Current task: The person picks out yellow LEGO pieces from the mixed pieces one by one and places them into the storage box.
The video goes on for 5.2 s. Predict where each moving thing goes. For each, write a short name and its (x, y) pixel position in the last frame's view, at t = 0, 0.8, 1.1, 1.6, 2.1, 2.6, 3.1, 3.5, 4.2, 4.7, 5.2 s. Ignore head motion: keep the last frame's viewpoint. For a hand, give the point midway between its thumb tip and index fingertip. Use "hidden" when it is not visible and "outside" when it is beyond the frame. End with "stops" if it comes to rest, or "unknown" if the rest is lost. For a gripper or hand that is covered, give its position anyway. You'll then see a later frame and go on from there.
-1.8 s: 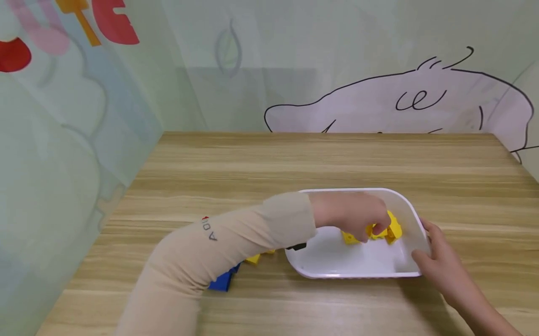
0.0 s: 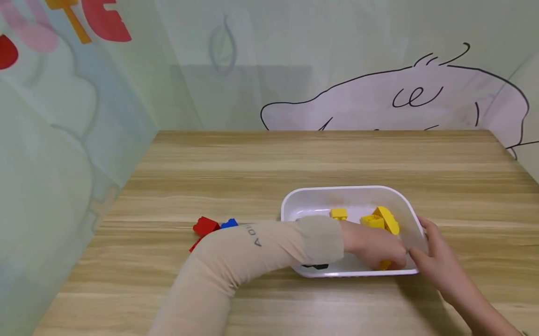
long rectangular yellow LEGO brick: (261, 245) (261, 245) (261, 245) (261, 245) (261, 245) (261, 245) (261, 245) (261, 245) (265, 240) (265, 236) (265, 230)
left hand: (377, 269) (384, 271) (381, 267) (372, 252) (343, 229) (305, 212) (267, 208) (257, 220) (261, 240) (261, 239) (262, 235)

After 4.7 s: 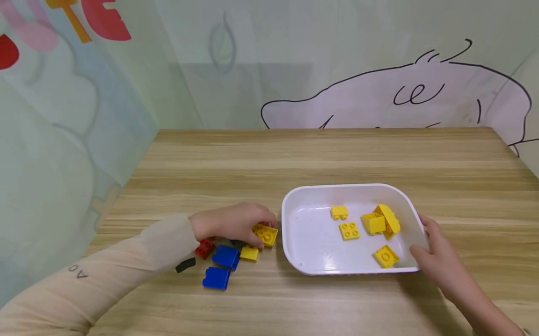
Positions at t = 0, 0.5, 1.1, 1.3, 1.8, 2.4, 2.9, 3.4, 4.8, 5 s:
long rectangular yellow LEGO brick: (264, 234) (264, 230) (264, 227) (264, 226) (266, 224) (270, 221) (282, 220) (290, 219) (329, 218) (332, 221)
left hand: (262, 237) (262, 234) (260, 232) (260, 230) (261, 229) (266, 226) (277, 224) (285, 223) (321, 221) (324, 224)

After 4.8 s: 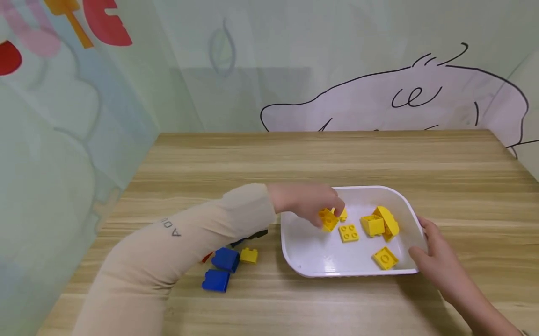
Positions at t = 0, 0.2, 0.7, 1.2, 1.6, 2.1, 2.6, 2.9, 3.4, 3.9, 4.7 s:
left hand: (320, 223) (322, 226) (322, 229) (321, 228) (321, 226) (321, 224) (313, 218) (290, 205) (253, 229) (250, 256) (250, 260)

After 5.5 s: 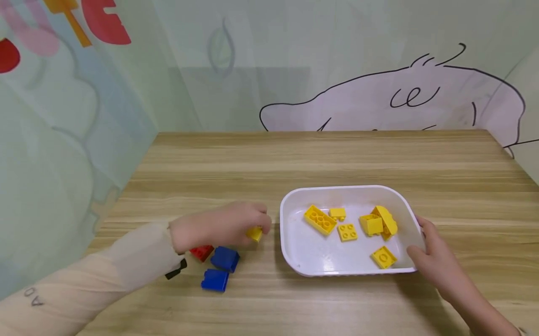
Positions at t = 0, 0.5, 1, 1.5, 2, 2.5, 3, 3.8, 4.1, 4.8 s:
small yellow LEGO brick: (254, 233) (262, 225) (298, 223) (332, 222) (339, 225) (350, 234) (347, 248) (354, 255) (358, 257) hidden
left hand: (251, 237) (257, 229) (290, 228) (321, 223) (329, 228) (338, 235) (337, 248) (342, 254) (345, 257) unknown

